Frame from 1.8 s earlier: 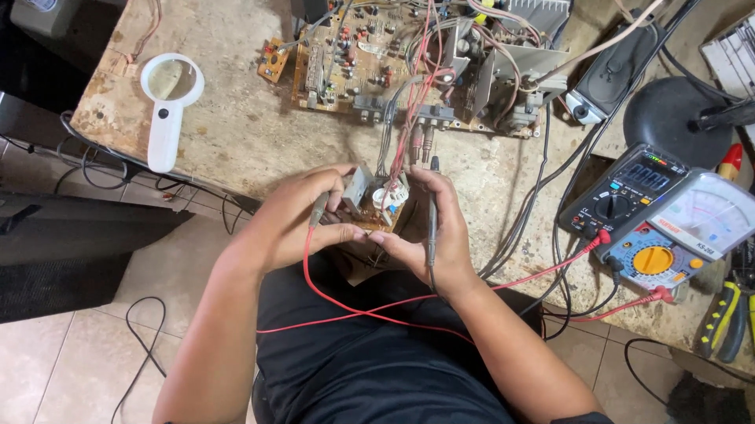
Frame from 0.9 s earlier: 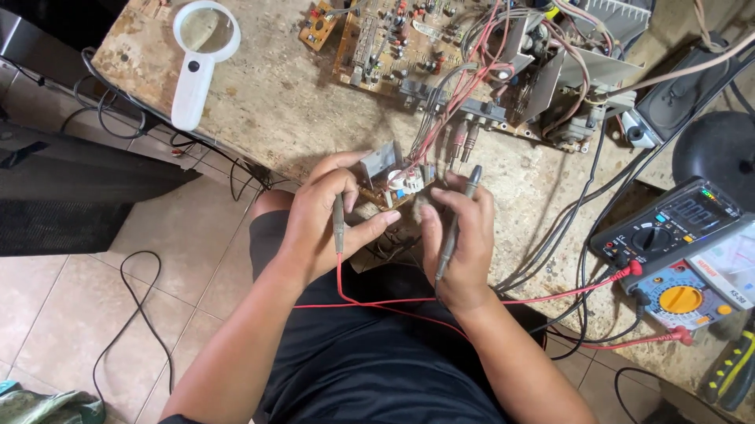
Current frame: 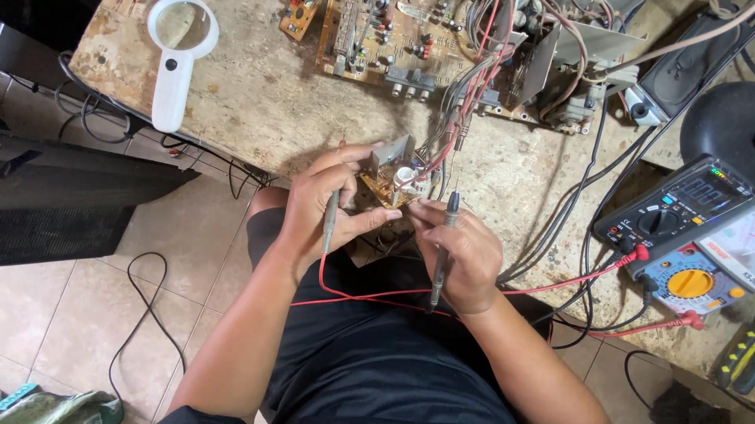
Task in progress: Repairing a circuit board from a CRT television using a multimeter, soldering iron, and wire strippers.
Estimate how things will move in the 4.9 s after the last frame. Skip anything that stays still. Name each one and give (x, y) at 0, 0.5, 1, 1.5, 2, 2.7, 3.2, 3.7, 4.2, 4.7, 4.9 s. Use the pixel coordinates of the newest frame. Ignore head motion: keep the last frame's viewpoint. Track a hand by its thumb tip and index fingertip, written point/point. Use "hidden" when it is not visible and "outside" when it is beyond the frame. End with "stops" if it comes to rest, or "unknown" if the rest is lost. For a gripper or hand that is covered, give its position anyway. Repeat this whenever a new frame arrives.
small green and brown circuit board: (395, 180) (400, 176) (401, 175) (408, 182) (411, 181) (411, 170) (425, 180) (426, 188) (421, 186) (427, 181) (419, 182)
gray multimeter probe with red lead: (330, 220) (334, 225) (348, 231) (359, 239) (360, 239) (311, 209) (335, 221) (331, 248) hidden hidden hidden
gray multimeter probe with black lead: (444, 247) (461, 256) (496, 232) (490, 229) (496, 229) (502, 233) (477, 222) (468, 230) (457, 227) (480, 218) (471, 219)
left hand: (388, 210)/(339, 209) (399, 208)/(345, 213) (404, 202)/(353, 217) (408, 205)/(364, 222) (408, 205)/(364, 224) (375, 163)/(373, 198) (396, 182)/(398, 210) (376, 215)/(335, 235) (265, 334)/(277, 297) (365, 191)/(376, 171) (379, 183)/(387, 176)
right hand: (411, 217)/(418, 236) (435, 235)/(433, 220) (460, 212)/(461, 202) (458, 212)/(459, 205) (463, 211)/(462, 204) (487, 210)/(483, 185) (399, 236)/(482, 174) (410, 226)/(474, 184) (405, 224)/(460, 189) (417, 223)/(469, 176) (414, 223)/(461, 179)

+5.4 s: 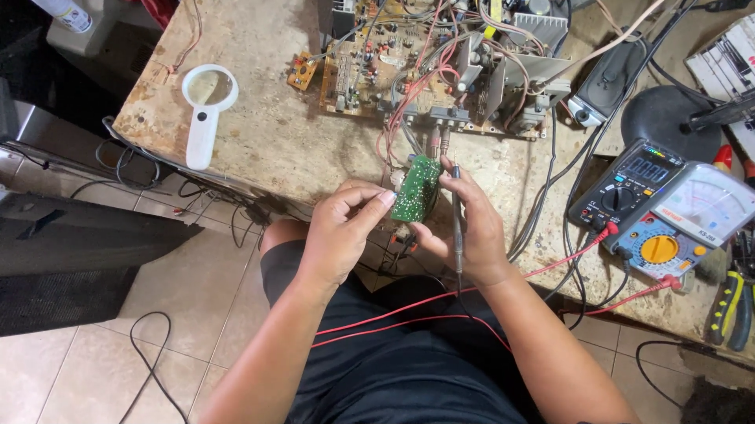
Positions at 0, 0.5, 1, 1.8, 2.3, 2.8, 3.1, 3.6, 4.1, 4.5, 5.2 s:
small green and brown circuit board: (414, 188) (412, 189) (412, 189) (406, 189) (404, 190) (402, 178) (374, 166) (352, 117) (355, 86) (434, 184) (472, 186)
gray multimeter probe with black lead: (457, 220) (453, 221) (451, 221) (461, 226) (483, 223) (480, 206) stops
white cardboard box: (725, 80) (725, 80) (725, 80) (725, 80) (725, 80) (725, 80) (725, 80) outside (670, 265) (405, 180) (404, 187)
left hand: (393, 195)/(393, 195) (387, 192)/(386, 192) (389, 189)/(386, 182) (384, 208)/(374, 178) (380, 208)/(369, 176) (378, 203)/(372, 178) (347, 183)/(347, 163) (316, 127)/(312, 110) (306, 81)/(309, 66) (403, 199)/(402, 178) (475, 223)/(479, 173)
right hand: (412, 221)/(443, 178) (409, 221)/(439, 180) (412, 224)/(439, 184) (411, 227)/(445, 180) (459, 213)/(474, 176) (507, 215)/(507, 192) outside outside (651, 357)/(744, 297) (467, 235)/(487, 178) (461, 236)/(499, 155)

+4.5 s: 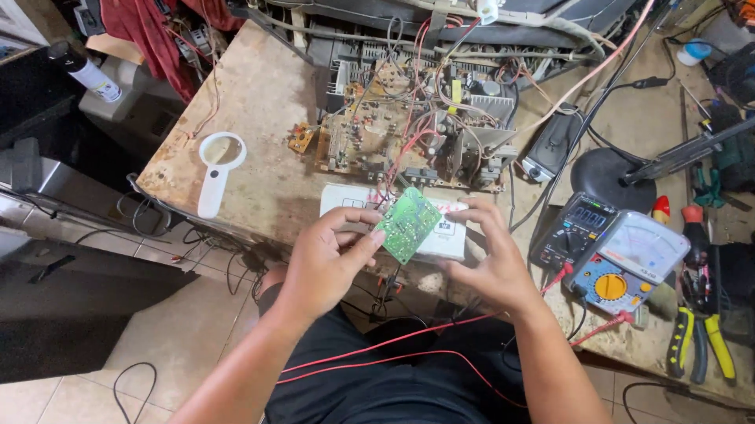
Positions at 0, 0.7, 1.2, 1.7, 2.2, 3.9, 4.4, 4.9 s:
small green and brown circuit board: (407, 224) (441, 224) (363, 188) (367, 206) (380, 215) (403, 223) stops
white cardboard box: (389, 224) (387, 229) (356, 228) (364, 217) stops
soldering iron: hidden hidden hidden hidden hidden outside outside (714, 357)
left hand: (379, 234)/(379, 218) (439, 255)/(436, 212) (360, 220)/(333, 159) (368, 245)/(347, 184) (367, 240)/(359, 190) unknown
right hand: (438, 269)/(452, 219) (432, 269)/(459, 200) (379, 265)/(402, 202) (384, 257)/(409, 183) (390, 248)/(412, 197) outside outside outside

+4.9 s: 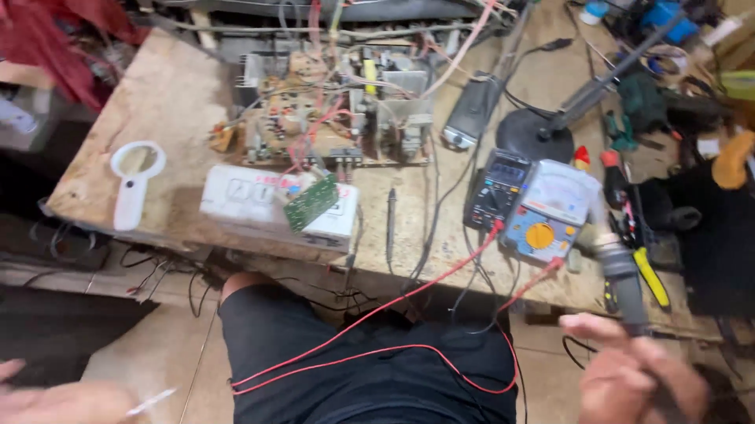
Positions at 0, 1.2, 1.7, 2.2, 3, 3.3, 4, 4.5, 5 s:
small green and brown circuit board: (311, 201) (311, 201) (311, 201) (314, 200) (288, 186) stops
soldering iron: (623, 283) (383, 290) (389, 247) (425, 224) (390, 195) (386, 189) (385, 145) (376, 153) (375, 154)
thin solder wire: hidden (256, 349) (281, 317) (250, 274) (228, 224) (234, 228) (193, 285) stops
right hand: (636, 380)/(638, 350) (382, 328)/(389, 334) (378, 282)/(398, 288) (432, 261)/(443, 221) (410, 196)/(414, 192) (397, 185)/(398, 184) (399, 133)/(397, 132) (386, 146)/(384, 142) (384, 147)/(382, 140)

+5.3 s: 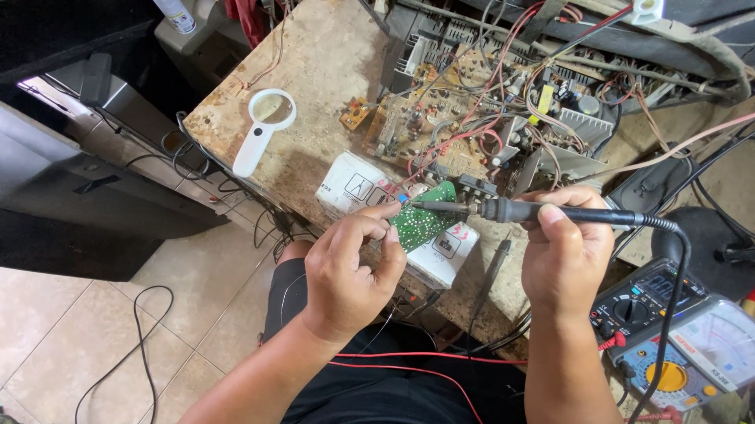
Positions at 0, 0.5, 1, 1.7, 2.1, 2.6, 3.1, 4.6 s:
soldering iron: (527, 212) (527, 214) (528, 216) (526, 218) (534, 219) (526, 220) (557, 220) (536, 233)
right hand: (545, 211)/(543, 200) (547, 214)/(546, 203) (547, 217)/(548, 207) (543, 222)/(545, 204) (554, 224)/(560, 212) (543, 222)/(546, 212) (579, 228)/(585, 216) (559, 238)/(565, 231)

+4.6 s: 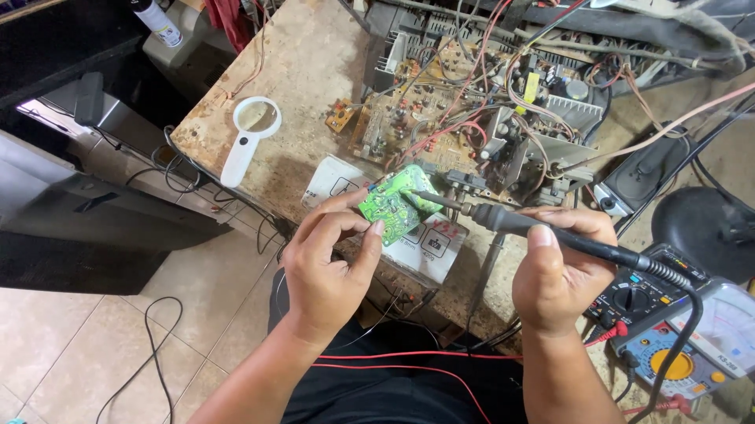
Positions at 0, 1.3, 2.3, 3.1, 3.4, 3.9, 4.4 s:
soldering iron: (523, 226) (506, 231) (502, 244) (508, 235) (504, 235) (505, 224) (500, 228)
thin solder wire: (280, 286) (273, 286) (271, 287) (261, 276) (262, 285) stops
left hand: (377, 223)/(367, 231) (374, 219)/(366, 232) (376, 221)/(366, 230) (366, 214)/(352, 226) (368, 214)/(353, 224) stops
right hand: (545, 231)/(552, 222) (522, 231)/(529, 225) (507, 247)/(520, 241) (523, 239)/(530, 234) (520, 238)/(527, 233) (520, 232)/(524, 222) (514, 232)/(521, 224)

